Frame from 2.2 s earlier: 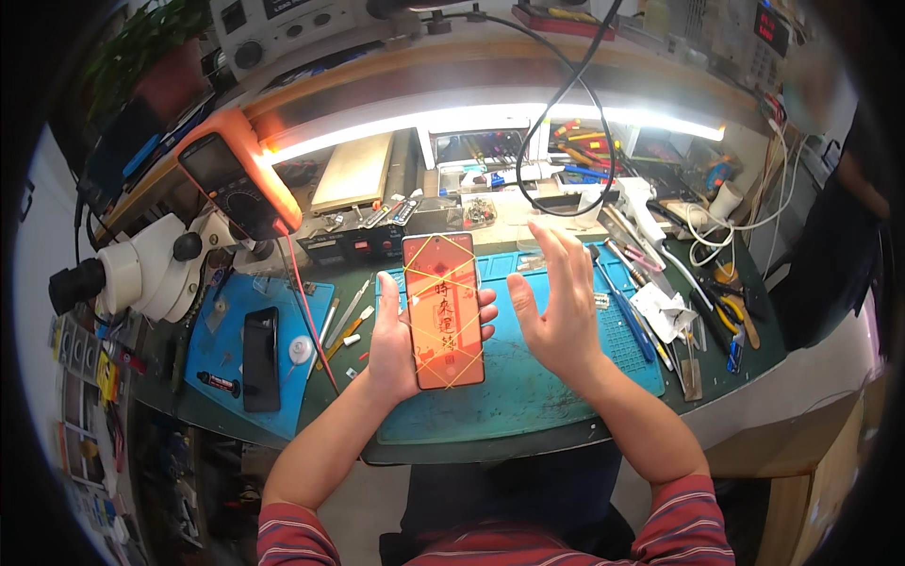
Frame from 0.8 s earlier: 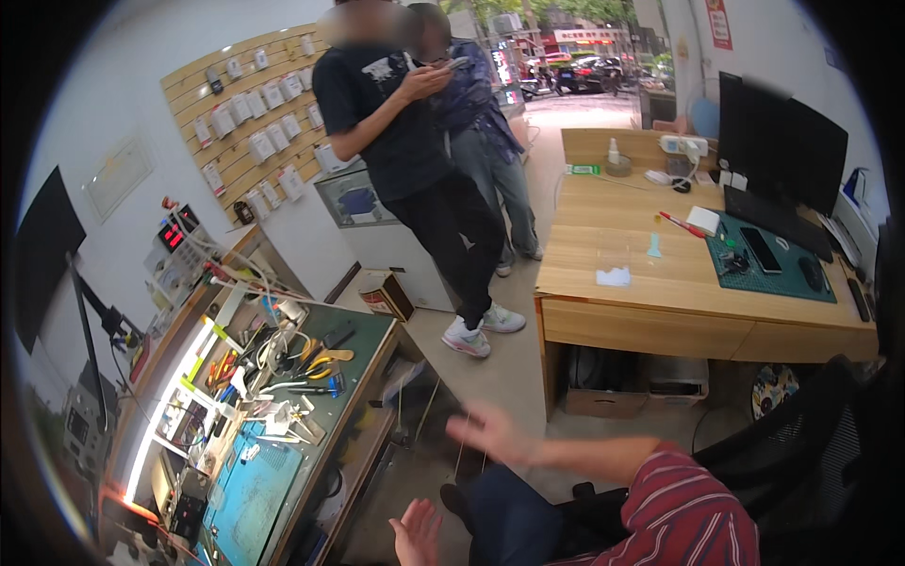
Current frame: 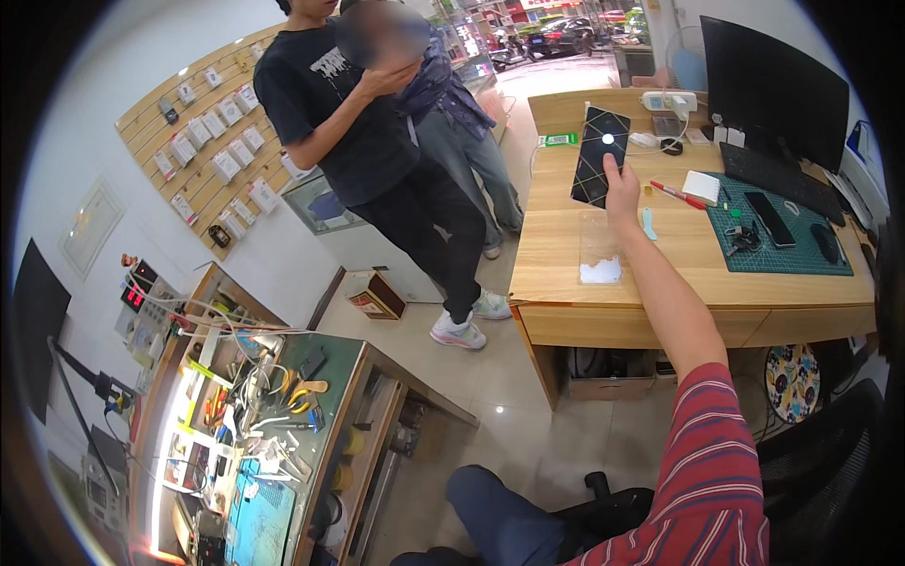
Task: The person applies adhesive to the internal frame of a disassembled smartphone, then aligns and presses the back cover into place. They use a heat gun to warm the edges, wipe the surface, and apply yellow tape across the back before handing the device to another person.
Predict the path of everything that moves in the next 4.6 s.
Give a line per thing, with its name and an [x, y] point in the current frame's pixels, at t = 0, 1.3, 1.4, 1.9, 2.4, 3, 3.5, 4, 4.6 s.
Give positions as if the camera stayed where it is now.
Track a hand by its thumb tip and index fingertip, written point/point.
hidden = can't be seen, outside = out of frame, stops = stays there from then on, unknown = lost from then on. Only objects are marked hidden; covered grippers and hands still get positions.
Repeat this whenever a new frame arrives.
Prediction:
light blue smartphone with yellow bands: [601, 156] [614, 156] [612, 151] [606, 169] [664, 135] [673, 134] [588, 216] stops
clear phone case with white patch: [600, 252] [600, 252] [599, 241] [601, 201] [586, 197] [590, 197] [580, 207] [588, 201] [589, 199]
left hand: outside [573, 219]/[565, 215] [562, 208]/[558, 211] [556, 192]/[559, 192] [549, 183]/[556, 184] [549, 180]/[557, 183] [535, 183]/[556, 186] [560, 190]/[555, 181] [557, 188]/[555, 181]
right hand: [607, 154]/[600, 166] [621, 149]/[616, 162] [621, 150]/[615, 163] [611, 166]/[609, 164] [666, 136]/[639, 129] [673, 138]/[639, 126] [590, 209]/[596, 201] [590, 207]/[598, 192] [592, 205]/[598, 188]

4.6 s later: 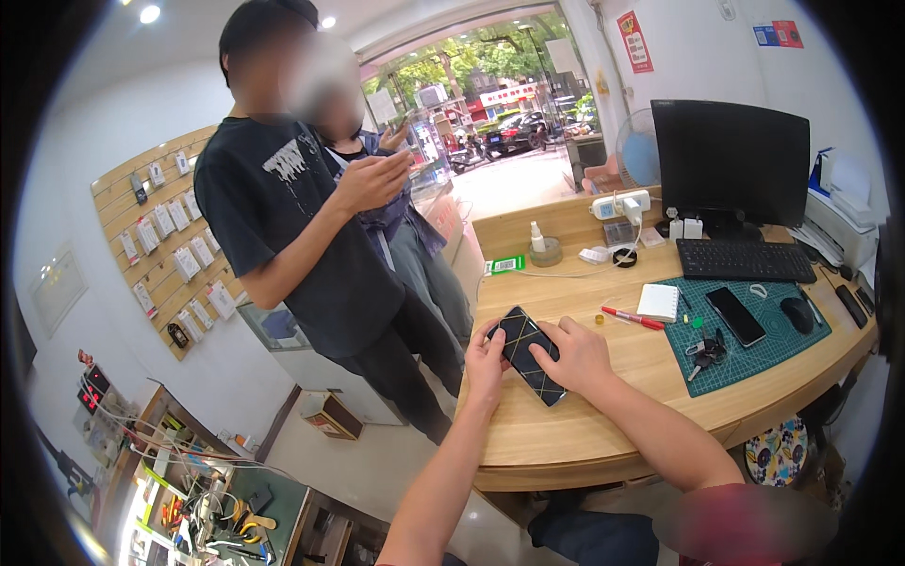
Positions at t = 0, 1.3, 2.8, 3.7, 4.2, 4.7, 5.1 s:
light blue smartphone with yellow bands: [530, 355] [532, 289] [496, 335] [478, 339] stops
left hand: [498, 329]/[497, 319] [523, 337]/[527, 330] [444, 323]/[509, 313] [440, 339]/[480, 313] [448, 329]/[493, 311] [451, 321]/[502, 311] [443, 322]/[493, 305]
right hand: [535, 349]/[542, 326] [543, 331]/[535, 329] [545, 322]/[526, 350] [548, 324]/[535, 347] [547, 327]/[535, 347] [519, 362]/[515, 365] [518, 362]/[512, 365]

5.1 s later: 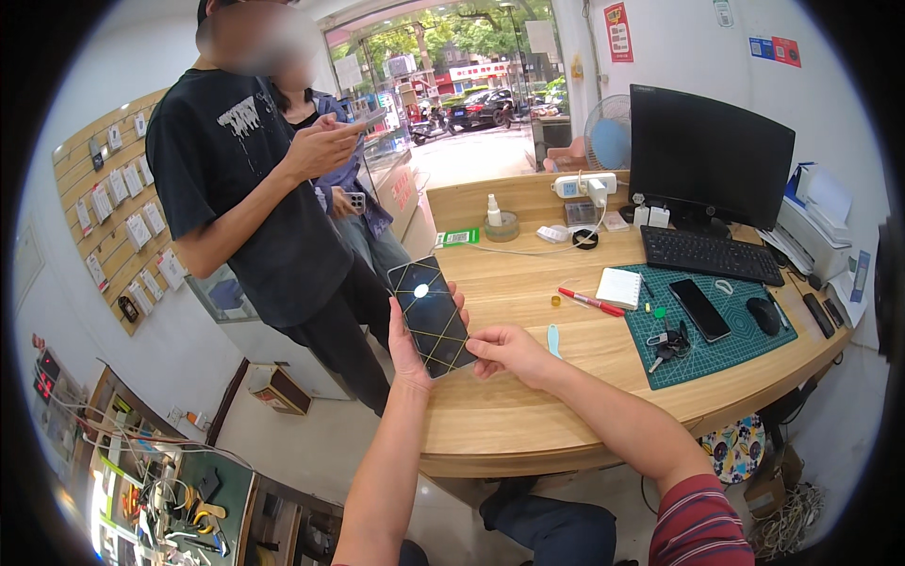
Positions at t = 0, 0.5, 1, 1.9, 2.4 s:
light blue smartphone with yellow bands: [431, 317] [430, 319] [452, 318] [501, 301] [515, 320]
left hand: [389, 296]/[443, 280] [388, 296]/[442, 279] [409, 301]/[456, 295] [386, 544]/[389, 543] outside
right hand: [468, 343]/[461, 345] [465, 346]/[456, 350] [484, 324]/[472, 335] [472, 326]/[469, 313] outside

